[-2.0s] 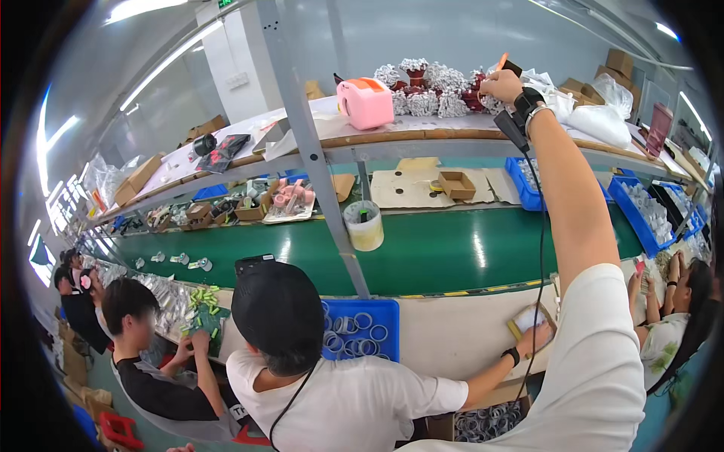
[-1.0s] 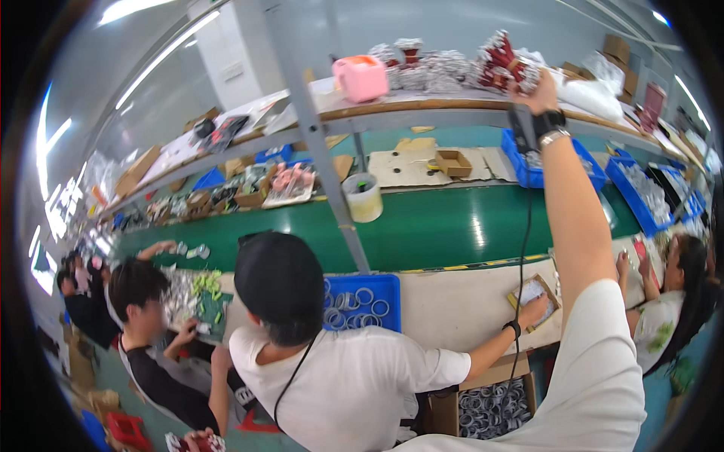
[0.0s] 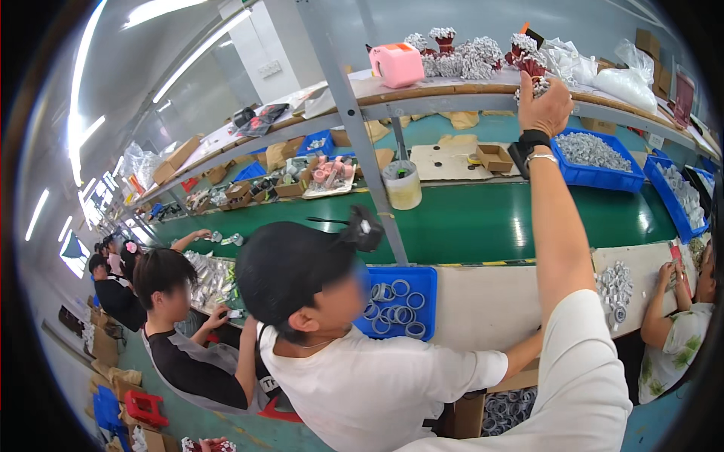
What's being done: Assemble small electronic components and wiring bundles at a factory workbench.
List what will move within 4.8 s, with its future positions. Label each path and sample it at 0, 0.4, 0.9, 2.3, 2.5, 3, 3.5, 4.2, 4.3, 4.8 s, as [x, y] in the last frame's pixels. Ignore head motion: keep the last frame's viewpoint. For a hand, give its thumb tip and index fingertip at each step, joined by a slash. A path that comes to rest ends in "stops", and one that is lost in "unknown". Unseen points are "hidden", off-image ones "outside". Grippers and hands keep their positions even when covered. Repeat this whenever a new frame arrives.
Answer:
red wire bundle with white connectors: [215, 445] [217, 436] outside hidden hidden hidden hidden hidden hidden hidden
red wire bundle with white connectors: [190, 448] outside outside hidden hidden hidden hidden hidden hidden hidden
red wire bundle with white connectors: [536, 86] [552, 100] [647, 169] hidden hidden hidden hidden hidden hidden hidden
left hand: outside/[202, 436] [221, 444]/[207, 432] outside unknown
right hand: [519, 75]/[545, 76] [523, 93]/[540, 82] [643, 189]/[663, 183] unknown

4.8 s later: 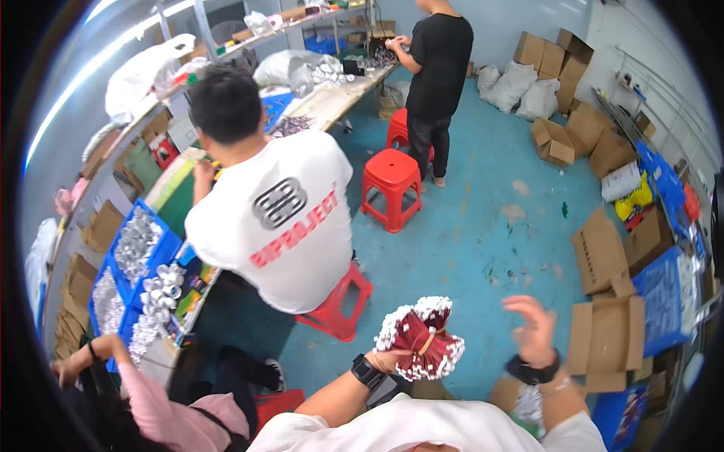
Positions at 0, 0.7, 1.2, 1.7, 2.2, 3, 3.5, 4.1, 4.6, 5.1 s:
red wire bundle with white connectors: [407, 345] [431, 124] [331, 108] [309, 109] [310, 109] [310, 109] [310, 109] [308, 112] [327, 75] [331, 72]
red wire bundle with white connectors: [423, 324] [442, 120] [345, 114] [317, 99] stops
red wire bundle with white connectors: [430, 347] [456, 80] [369, 98] [323, 92] stops
left hand: [418, 354]/[438, 324] [438, 118]/[444, 121] [339, 106]/[341, 106] [310, 107]/[314, 115] [349, 112]/[350, 115] [335, 128]/[337, 130] [321, 103]/[322, 106] [309, 107]/[310, 110] [325, 74]/[328, 76] [335, 70]/[336, 73]
right hand: [511, 334]/[512, 313] [472, 87]/[457, 95] [371, 93]/[370, 96] [340, 101]/[342, 103] [379, 103]/[379, 105] [411, 105]/[412, 107] [390, 92]/[391, 93] [365, 90]/[364, 91] [331, 68]/[328, 67] [337, 68]/[336, 66]

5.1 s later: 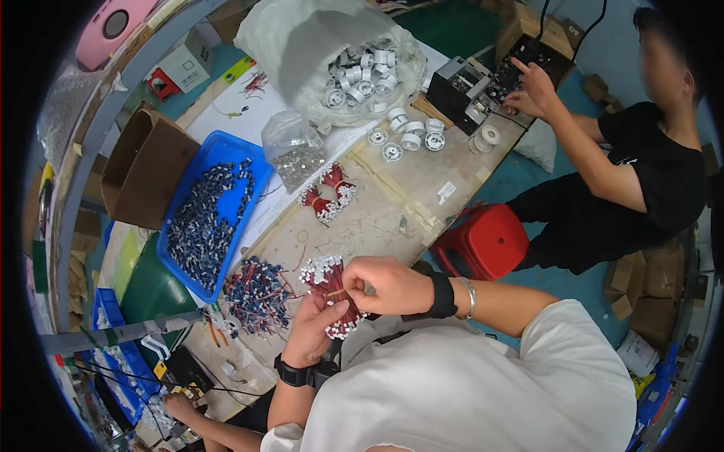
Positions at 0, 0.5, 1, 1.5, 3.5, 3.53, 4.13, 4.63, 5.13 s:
red wire bundle with white connectors: [333, 296] [345, 287] [353, 288] [371, 292] [380, 291] [381, 288] [394, 290] [396, 288] [393, 272]
left hand: [346, 303]/[351, 291] [364, 302]/[366, 288] [371, 301]/[374, 282] [380, 298]/[386, 283] [388, 298]/[393, 277] [389, 297]/[393, 277] [401, 299]/[407, 279] [406, 297]/[408, 276] [400, 282]/[407, 262]
right hand: [357, 293]/[354, 287] [369, 291]/[364, 283] [380, 293]/[375, 285] [390, 289]/[390, 283] [404, 297]/[401, 285] [403, 298]/[401, 286] [413, 294]/[414, 288] [418, 290]/[419, 280] [424, 264]/[422, 257]

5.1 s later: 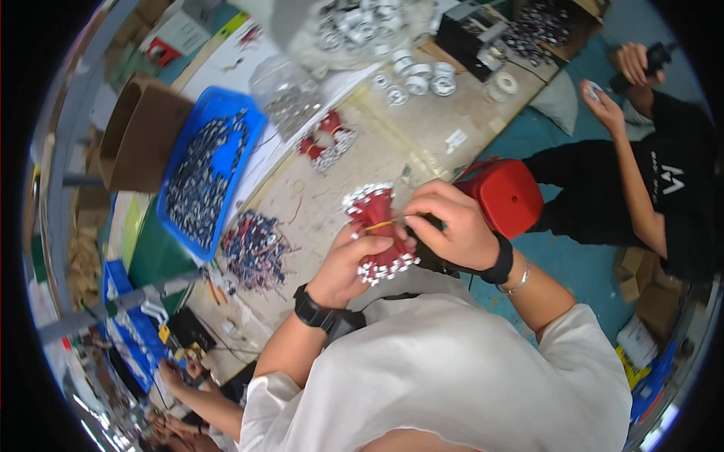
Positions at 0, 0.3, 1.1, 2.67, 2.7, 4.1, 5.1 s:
red wire bundle with white connectors: [379, 229] [370, 239] [376, 248] [333, 318] [332, 318] [354, 318] [274, 257]
yellow rubber band: [382, 224] [375, 234] [371, 245] [365, 266] [363, 263] hidden hidden
left hand: [386, 241]/[396, 217] [380, 249]/[392, 225] [384, 259]/[393, 235] [344, 332]/[355, 316] [345, 337]/[353, 319] [373, 347]/[385, 325] [290, 263]/[284, 257]
right hand: [414, 221]/[411, 213] [398, 231]/[393, 225] [406, 238]/[408, 231] [323, 257]/[341, 255] [323, 260]/[338, 258] [363, 355]/[345, 353] [292, 270]/[304, 267]

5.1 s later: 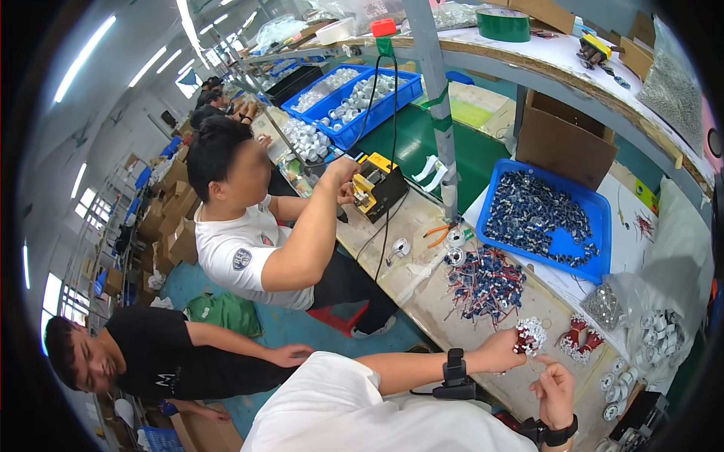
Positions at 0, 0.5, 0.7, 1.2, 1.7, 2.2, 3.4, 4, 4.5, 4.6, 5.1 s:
red wire bundle with white connectors: [525, 339] [514, 335] [510, 343] [506, 338] [516, 335] [517, 416] [472, 330] [423, 256] [422, 256] [422, 256] [418, 250]
left hand: [523, 356]/[524, 347] [516, 350]/[517, 341] [518, 356]/[522, 349] [515, 351]/[517, 342] [526, 349]/[530, 344] [492, 427]/[502, 420] [474, 340]/[487, 328] [423, 266]/[415, 258] [423, 268]/[411, 254] [423, 267]/[413, 256] [422, 258]/[417, 256]
right hand: [540, 377]/[539, 384] [530, 378]/[534, 378] [533, 384]/[537, 381] [562, 383]/[566, 391] [551, 381]/[558, 340] [537, 343]/[523, 324] [519, 405]/[517, 399] [523, 429]/[522, 424] stops

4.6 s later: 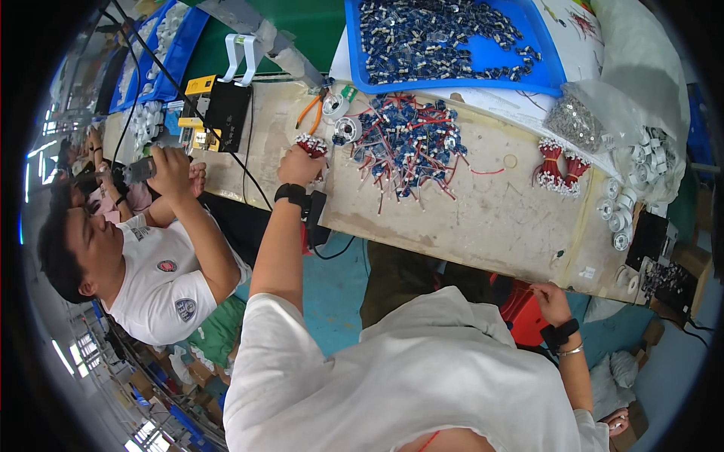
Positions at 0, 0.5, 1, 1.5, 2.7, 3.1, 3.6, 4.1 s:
red wire bundle with white connectors: [311, 149] [300, 147] [292, 145] [309, 139] [468, 132] [510, 147] stops
red wire bundle with white connectors: [550, 163] [550, 163] [550, 163] [550, 163] [550, 163] [550, 163] [555, 159] [537, 238]
single red wire: [488, 172] [488, 172] [488, 172] [488, 172] [501, 195] [509, 199] [521, 199] hidden
left hand: [321, 159]/[302, 153] [312, 151]/[305, 153] [304, 146]/[303, 146] [317, 144]/[308, 145] [473, 144]/[475, 135] [499, 153]/[509, 134] [489, 173]/[488, 153] [540, 222]/[538, 224]
right hand: [537, 291]/[535, 287] [536, 292]/[534, 287] [542, 300]/[541, 295] [543, 299]/[542, 293] [508, 205]/[506, 199] [515, 215]/[515, 207] [547, 166]/[561, 162] [549, 250]/[554, 240]

